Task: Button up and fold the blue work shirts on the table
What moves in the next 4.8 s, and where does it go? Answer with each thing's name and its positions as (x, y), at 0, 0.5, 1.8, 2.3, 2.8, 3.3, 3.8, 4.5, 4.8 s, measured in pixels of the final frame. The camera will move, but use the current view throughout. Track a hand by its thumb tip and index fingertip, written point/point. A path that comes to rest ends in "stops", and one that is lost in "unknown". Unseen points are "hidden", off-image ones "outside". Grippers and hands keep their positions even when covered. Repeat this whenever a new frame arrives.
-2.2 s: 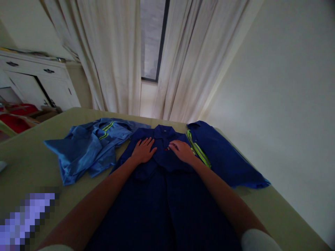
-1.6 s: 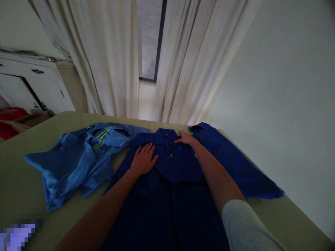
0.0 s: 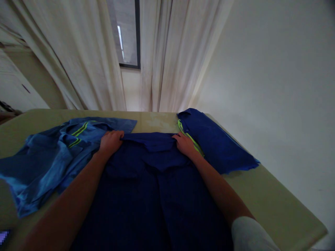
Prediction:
left hand: (120, 139)/(121, 139) (149, 155)/(145, 155) (160, 155)/(149, 162) (160, 155)/(150, 162) (163, 156)/(156, 159) (173, 160)/(174, 155) (129, 137)/(135, 131) (146, 148)/(137, 147) (155, 156)/(154, 159)
right hand: (178, 141)/(173, 138) (159, 171)/(162, 159) unknown

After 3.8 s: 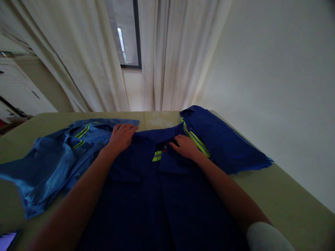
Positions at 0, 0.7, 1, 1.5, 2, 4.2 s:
dark blue work shirt: (158, 190) (157, 189) (160, 189) (160, 197) (161, 229) (163, 192)
left hand: (131, 137)/(137, 131) (148, 148)/(139, 148) (158, 156)/(157, 159) (135, 143)/(136, 136) (145, 185)/(146, 166) (78, 228)/(77, 200)
right hand: (171, 144)/(173, 139) (166, 148)/(166, 143) (166, 146)/(167, 146) (167, 146)/(166, 142) (171, 167)/(168, 152) (226, 185)/(226, 174)

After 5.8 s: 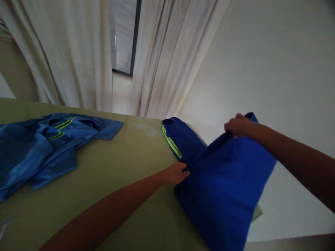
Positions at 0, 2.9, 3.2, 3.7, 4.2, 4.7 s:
dark blue work shirt: (225, 185) (198, 148) stops
light blue short-sleeved work shirt: (47, 146) (128, 173) (127, 176) (127, 185) stops
left hand: (189, 170)/(190, 176) (66, 108)/(67, 106) (128, 171)/(133, 156) (155, 153)/(155, 145) (152, 164)/(151, 153) (125, 132)/(124, 128)

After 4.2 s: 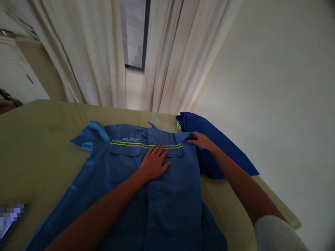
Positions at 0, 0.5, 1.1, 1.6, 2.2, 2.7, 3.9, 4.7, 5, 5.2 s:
light blue short-sleeved work shirt: (146, 185) (146, 182) (146, 179) (144, 180) (145, 181) (145, 176) (143, 172) stops
left hand: (170, 163)/(168, 151) (142, 129)/(140, 125) (143, 136)/(143, 137) (143, 137)/(139, 139) (139, 135)/(139, 133) (141, 127)/(139, 121) (136, 130)/(135, 126) (138, 128)/(138, 123) (156, 138)/(158, 134) (156, 140)/(159, 135)
right hand: (190, 140)/(190, 135) (185, 139)/(184, 134) (156, 130)/(158, 125) (155, 130)/(153, 138) (153, 146)/(150, 141) (159, 132)/(159, 124) (152, 128)/(151, 124) (158, 124)/(158, 121) (158, 126)/(158, 120) (160, 127)/(159, 123)

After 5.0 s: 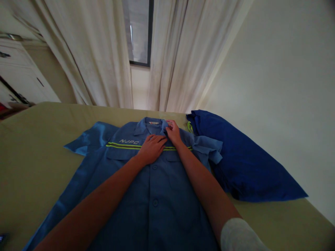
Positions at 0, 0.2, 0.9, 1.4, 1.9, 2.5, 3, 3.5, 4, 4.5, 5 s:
light blue short-sleeved work shirt: (149, 181) (149, 182) (149, 183) (149, 183) (148, 199) (147, 201) (147, 199) (144, 207) (142, 220) (142, 221) (141, 240)
left hand: (164, 144)/(166, 138) (163, 145)/(167, 140) (115, 127)/(112, 125) (121, 128)/(115, 126) (139, 142)/(140, 140) (157, 157)/(154, 160) (156, 153)/(157, 156) (152, 172)/(155, 161) (156, 191)/(157, 187) (158, 193)/(155, 184) (162, 210)/(155, 212)
right hand: (166, 127)/(166, 121) (168, 129)/(167, 124) (164, 130)/(164, 127) (164, 126)/(164, 124) (151, 168)/(152, 163) (158, 167)/(156, 165) (158, 162)/(159, 158) (154, 202)/(155, 195) (156, 211)/(156, 204) (156, 207)/(157, 205) (154, 245)/(161, 236)

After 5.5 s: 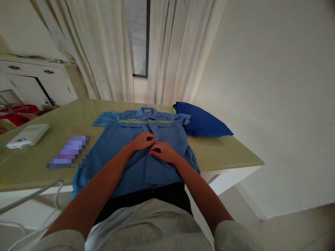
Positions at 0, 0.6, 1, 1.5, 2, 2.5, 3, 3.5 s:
left hand: (157, 139)/(149, 143) (153, 130)/(152, 136) (152, 145)/(154, 144) (153, 148)/(156, 144) (149, 150)/(151, 145) (125, 173)/(121, 163) (142, 131)/(146, 129) (149, 134)/(151, 134)
right hand: (149, 153)/(150, 154) (152, 147)/(154, 147) (149, 150)/(155, 144) (151, 163)/(152, 154) (173, 159)/(172, 153) (175, 163)/(176, 158) (149, 133)/(151, 134) (154, 134)/(152, 134)

